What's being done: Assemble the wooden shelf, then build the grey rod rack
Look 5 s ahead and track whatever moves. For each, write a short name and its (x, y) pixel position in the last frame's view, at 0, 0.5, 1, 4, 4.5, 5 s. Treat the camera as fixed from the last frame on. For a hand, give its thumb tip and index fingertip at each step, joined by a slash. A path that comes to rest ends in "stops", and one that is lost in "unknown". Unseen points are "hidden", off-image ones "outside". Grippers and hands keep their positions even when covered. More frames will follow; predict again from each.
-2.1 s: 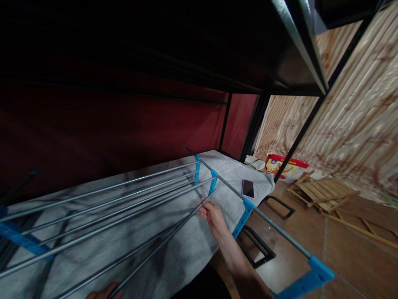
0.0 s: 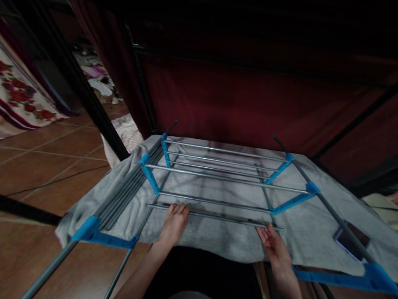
left hand: (185, 214)/(191, 213) (164, 206)/(160, 192) (159, 202)/(157, 199) unknown

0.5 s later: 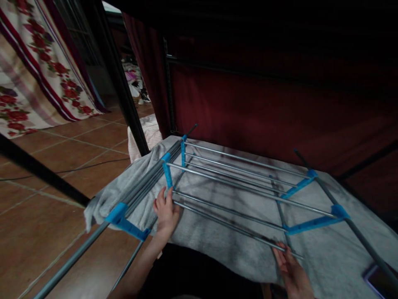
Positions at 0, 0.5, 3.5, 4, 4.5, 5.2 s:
grey metal rod: (227, 224) (226, 226) (216, 221) (216, 225) (217, 225) (218, 228)

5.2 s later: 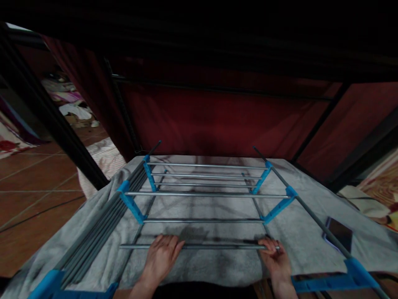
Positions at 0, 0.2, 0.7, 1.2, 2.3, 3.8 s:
grey metal rod: (200, 247) (199, 244) (196, 245) (201, 245) hidden (205, 224)
left hand: (181, 241)/(176, 246) (182, 241)/(179, 248) (186, 249)/(184, 252) (184, 247)/(184, 247) unknown
right hand: (275, 243)/(280, 249) (273, 242)/(276, 247) (267, 236)/(269, 241) (263, 235)/(263, 235) (256, 233)/(256, 233) (269, 223)/(274, 213)

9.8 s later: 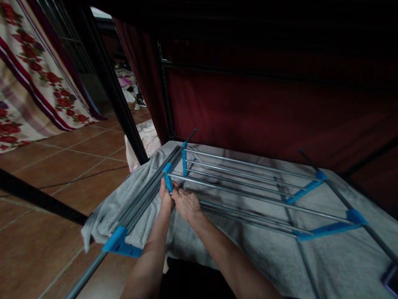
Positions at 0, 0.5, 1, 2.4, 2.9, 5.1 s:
right hand: (176, 196)/(174, 192) (175, 195)/(172, 192) (168, 194)/(173, 191) (178, 196)/(173, 194) (177, 197)/(175, 189) (201, 202)/(200, 201)

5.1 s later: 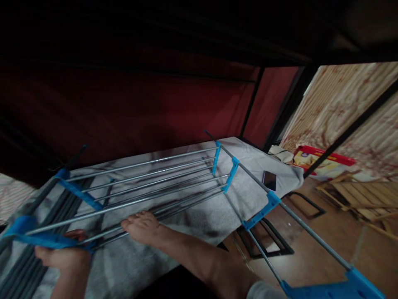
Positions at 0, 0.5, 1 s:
right hand: (128, 229)/(127, 229) (153, 228)/(146, 218) (233, 190)/(238, 178)

